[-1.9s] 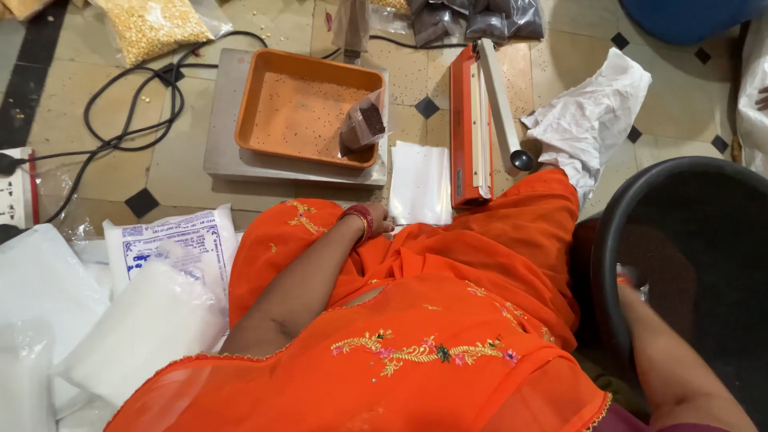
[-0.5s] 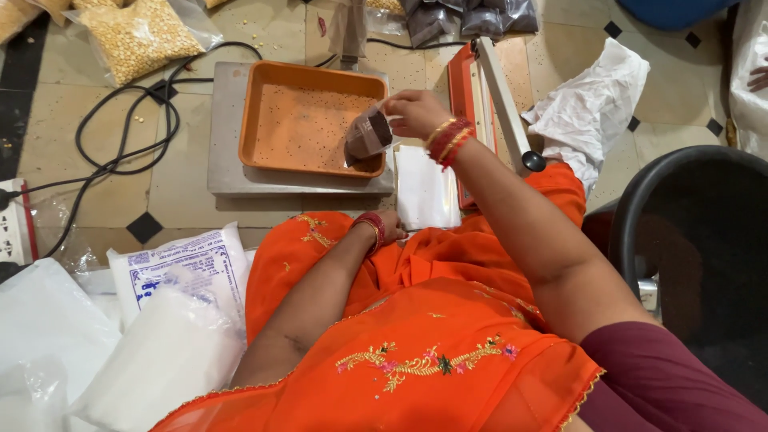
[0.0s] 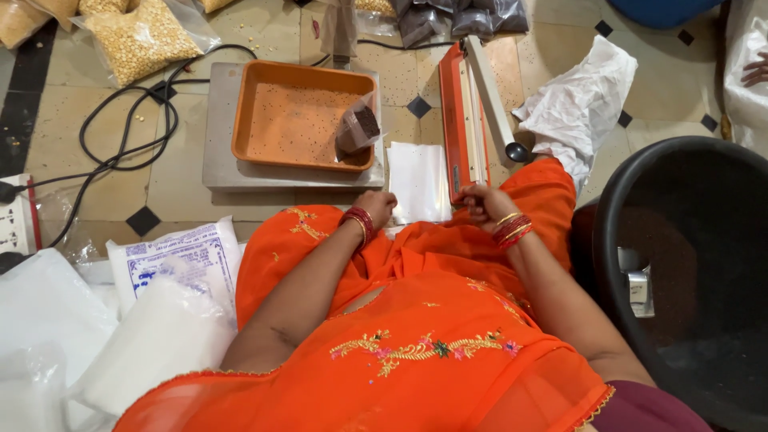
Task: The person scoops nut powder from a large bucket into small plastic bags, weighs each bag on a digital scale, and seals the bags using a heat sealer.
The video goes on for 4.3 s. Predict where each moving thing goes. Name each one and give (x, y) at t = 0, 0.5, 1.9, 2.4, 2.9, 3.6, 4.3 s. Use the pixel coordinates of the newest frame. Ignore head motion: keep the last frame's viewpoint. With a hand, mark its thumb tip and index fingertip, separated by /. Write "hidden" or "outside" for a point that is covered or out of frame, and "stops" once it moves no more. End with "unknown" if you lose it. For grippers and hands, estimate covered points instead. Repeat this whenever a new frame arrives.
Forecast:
small clear plastic bag of dark powder: (356, 130) (362, 123) (513, 185) (489, 194) (444, 201) (434, 201) (456, 168)
left hand: (393, 204)/(395, 204) (368, 147)/(351, 138) (456, 157)/(457, 155) (450, 162)/(455, 159) (411, 173)/(407, 177) (422, 160)/(421, 166) (435, 176)/(411, 170)
right hand: (467, 188)/(464, 194) (453, 208)/(449, 212) (430, 212)/(433, 217) (495, 189)/(491, 187) (466, 200)/(467, 201) (447, 199)/(455, 197) (477, 169)/(479, 176)

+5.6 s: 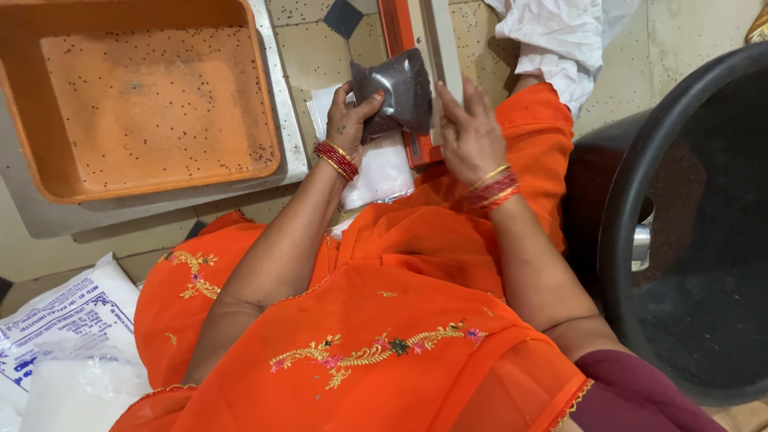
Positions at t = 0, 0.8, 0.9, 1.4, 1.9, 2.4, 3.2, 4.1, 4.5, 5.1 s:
small clear plastic bag of dark powder: (394, 94) (406, 88) (403, 89) (395, 90) (390, 95) (413, 183) hidden hidden hidden hidden
small clear plastic bag: hidden hidden hidden hidden hidden hidden (366, 114) (383, 161) (333, 223) (420, 251)
steel mug: (641, 238) (641, 238) (641, 238) (641, 238) (641, 238) (641, 238) (641, 238) (641, 238) (641, 238) (600, 173)
heat sealer lever with black knob: (444, 42) (441, 39) (440, 38) (442, 36) (465, 45) (463, 28) stops
left hand: (379, 93)/(363, 78) (383, 83)/(386, 68) (382, 84)/(382, 70) (390, 100)/(381, 88) (375, 106)/(377, 99) (382, 230)/(386, 186) (352, 194)/(358, 176) (323, 171)/(326, 150) (339, 222)/(299, 233) (417, 246)/(410, 229)
right hand: (447, 121)/(438, 83) (435, 121)/(440, 99) (435, 122)/(439, 100) (439, 122)/(440, 101) (497, 151)/(506, 124) (428, 163)/(396, 169) (362, 160)/(376, 118) (425, 164)/(412, 140) (535, 174)/(528, 159) (580, 177)/(596, 170)

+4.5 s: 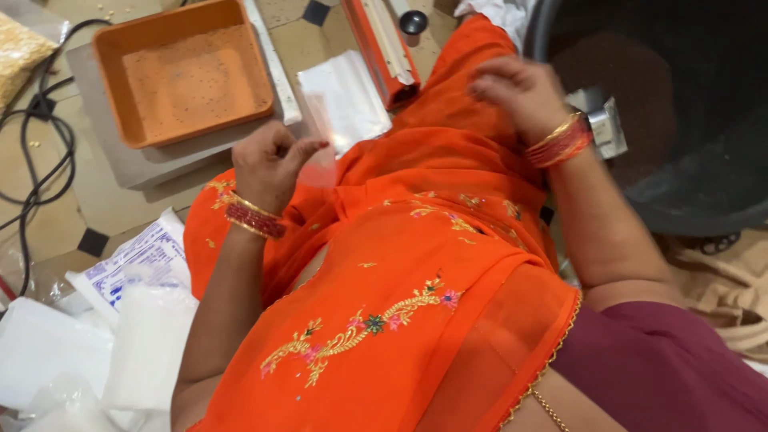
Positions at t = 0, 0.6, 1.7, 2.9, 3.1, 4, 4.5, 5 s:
small clear plastic bag: (316, 142) (391, 167) (367, 136) (350, 133) (348, 129) (297, 69) (257, 65) (246, 88)
steel mug: (600, 125) (588, 109) (661, 52) (284, 147) (274, 144) (378, 66) (659, 91) (620, 160)
left hand: (318, 137)/(292, 156) (393, 160)/(383, 147) (355, 162)/(371, 117) (373, 135)/(364, 90) (370, 133)/(361, 88) (280, 70)/(269, 14) (244, 77)/(230, 21) (293, 150)/(296, 130)
right hand: (481, 83)/(476, 77) (565, 117)/(582, 111) (719, 44)/(726, 57) (377, 108)/(397, 79) (376, 106)/(396, 77) (565, 4)/(577, 31) (672, 98)/(676, 104) (556, 117)/(555, 137)

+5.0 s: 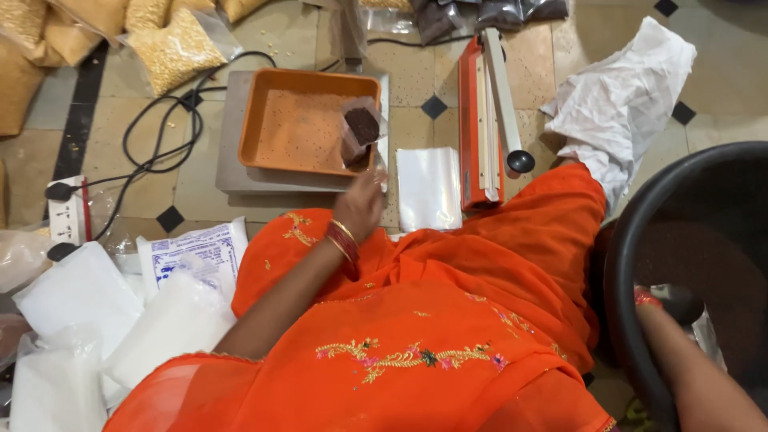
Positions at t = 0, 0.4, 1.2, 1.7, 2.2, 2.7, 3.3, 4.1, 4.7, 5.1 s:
small clear plastic bag: (359, 131) (359, 131) (363, 128) (356, 116) (446, 199) (440, 201) (442, 200) (458, 181) (452, 168) (450, 166)
heat sealer lever with black knob: (503, 94) (503, 94) (503, 94) (503, 94) (503, 94) (503, 94) (503, 94) (503, 94) (503, 94) (490, 128)
left hand: (377, 193)/(386, 178) (386, 217)/(391, 212) (373, 158)/(356, 151) (348, 117)/(346, 119) (427, 180)/(429, 184) (421, 176)/(418, 177) (431, 166)/(431, 172) (440, 180)/(431, 187) (440, 168)/(432, 165) (440, 168)/(433, 164)
right hand: (614, 254)/(608, 272) (614, 258)/(608, 280) (635, 247)/(642, 232) (644, 239)/(656, 225) (491, 215)/(486, 167) (463, 208)/(473, 208) (474, 201)/(478, 197) (487, 172)/(488, 186) (513, 170)/(511, 174) (504, 174)/(508, 152)

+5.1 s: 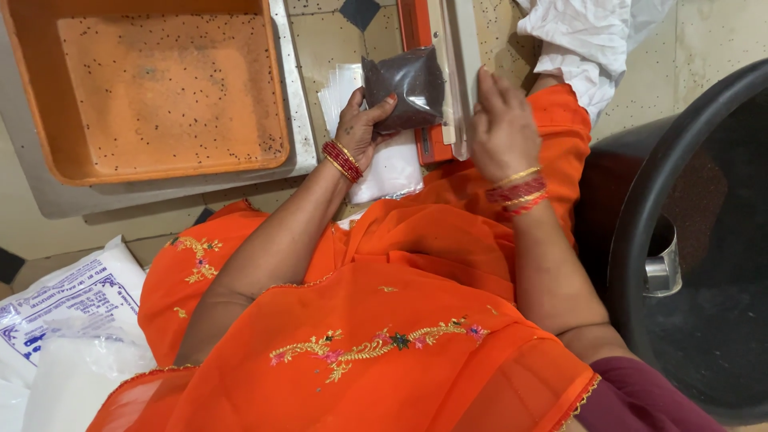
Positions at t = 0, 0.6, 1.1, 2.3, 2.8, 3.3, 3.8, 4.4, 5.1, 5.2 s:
small clear plastic bag: (404, 90) (420, 74) (408, 87) (410, 83) (423, 146) hidden hidden hidden hidden hidden
small clear plastic bag: hidden hidden hidden hidden hidden hidden (381, 85) (385, 126) (372, 211) (376, 203)
steel mug: (661, 259) (661, 259) (661, 259) (661, 259) (661, 259) (661, 259) (661, 259) (661, 259) (661, 259) (655, 221)
heat sealer lever with black knob: (466, 48) (457, 53) (457, 48) outside stops
left hand: (392, 98)/(380, 85) (385, 75)/(390, 70) (390, 88)/(389, 88) (399, 99)/(388, 80) (398, 187)/(397, 142) (347, 186)/(350, 164) (354, 184)/(360, 167) (347, 158)/(341, 137) (389, 186)/(360, 201) (400, 190)/(370, 206)
right hand: (481, 105)/(486, 69) (458, 109)/(473, 75) (458, 108)/(474, 76) (504, 100)/(484, 93) (454, 113)/(416, 117) outside (379, 128)/(388, 95) (415, 128)/(408, 115) (651, 155)/(673, 156) (630, 180)/(658, 184)

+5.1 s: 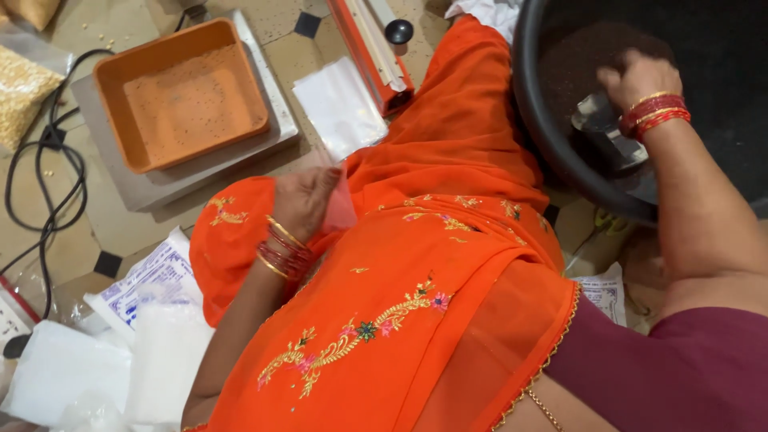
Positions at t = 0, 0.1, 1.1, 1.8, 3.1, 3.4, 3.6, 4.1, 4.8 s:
small clear plastic bag: (332, 194) (334, 188) (301, 146) (328, 136) (274, 94) (234, 70) (231, 85) (231, 98) (231, 98)
steel mug: (608, 132) (610, 130) (604, 52) (332, 190) hidden (668, 95) (622, 142) (637, 140) (637, 140)
left hand: (336, 168)/(323, 190) (348, 171)/(334, 194) (331, 176)/(338, 146) (338, 161)/(350, 140) (239, 99)/(231, 47) (207, 85)/(200, 37) (205, 91)/(186, 29) (254, 184)/(240, 160) (276, 194)/(271, 181)
right hand: (592, 80)/(617, 74) (595, 112)/(628, 106) (655, 32)/(658, 41) (399, 139)/(413, 128) unknown

